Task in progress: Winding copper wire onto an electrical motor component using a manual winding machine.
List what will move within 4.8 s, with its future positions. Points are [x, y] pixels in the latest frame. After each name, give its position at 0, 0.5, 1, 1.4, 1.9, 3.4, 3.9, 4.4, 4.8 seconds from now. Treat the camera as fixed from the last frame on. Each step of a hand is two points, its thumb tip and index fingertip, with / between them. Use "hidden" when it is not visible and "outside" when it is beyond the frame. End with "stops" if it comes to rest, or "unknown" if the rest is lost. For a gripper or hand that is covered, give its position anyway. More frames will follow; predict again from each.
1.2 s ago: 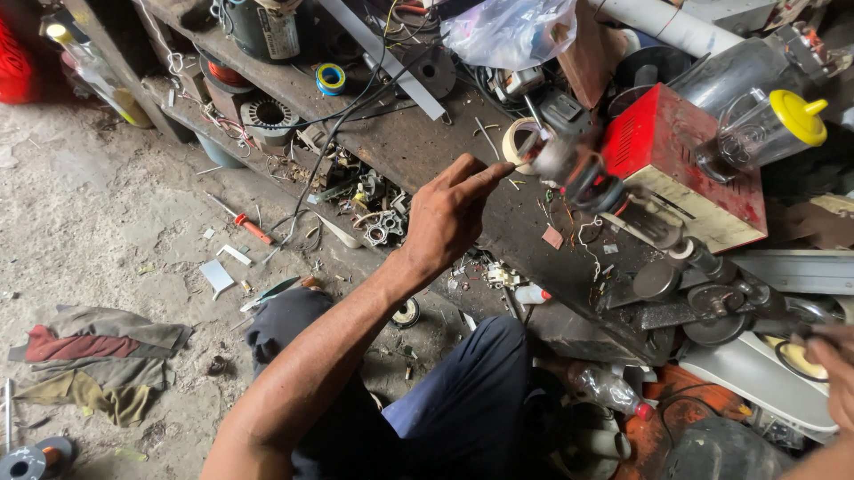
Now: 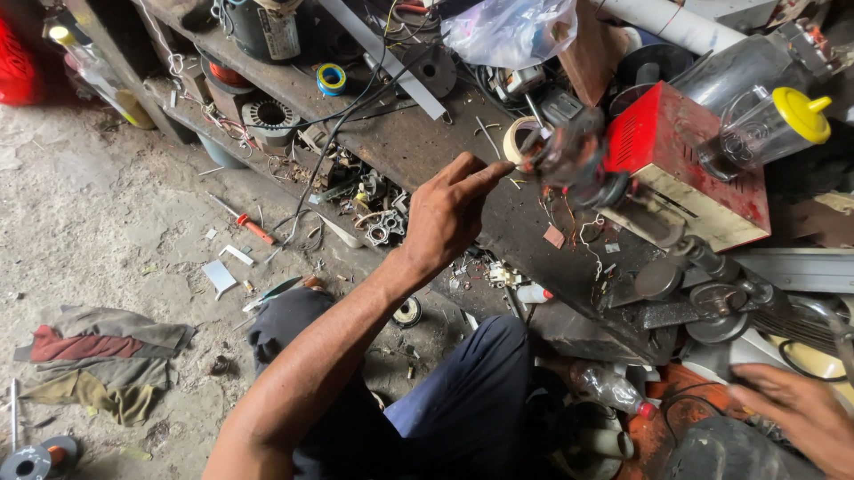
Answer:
metal crank handle of the winding machine: [721, 367] [744, 334] [795, 312] [722, 366] [745, 331] [700, 354] [794, 354] [808, 340] [821, 331]
right hand: [742, 395]/[737, 371] [726, 345]/[727, 344] [796, 329]/[803, 299] [742, 392]/[739, 367] [725, 346]/[724, 345] [714, 364]/[720, 354] [809, 368]/[812, 354] [815, 355]/[824, 341] [814, 360]/[831, 349]

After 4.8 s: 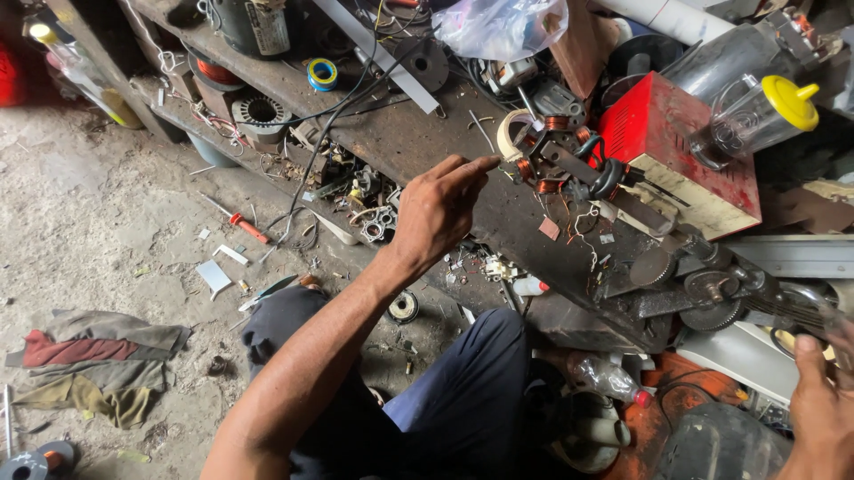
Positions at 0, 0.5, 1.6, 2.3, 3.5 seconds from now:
motor stator with copper coils: [555, 155] [555, 155] [538, 159] [545, 149] [531, 135]
left hand: [479, 180]/[497, 160] [462, 181]/[463, 169] [514, 120]/[507, 143] [512, 129]/[498, 138] [348, 235]/[352, 219]
right hand: [811, 348]/[827, 337] [719, 393]/[735, 387] [521, 420]/[524, 405] [519, 424]/[521, 409] [501, 402]/[512, 370]

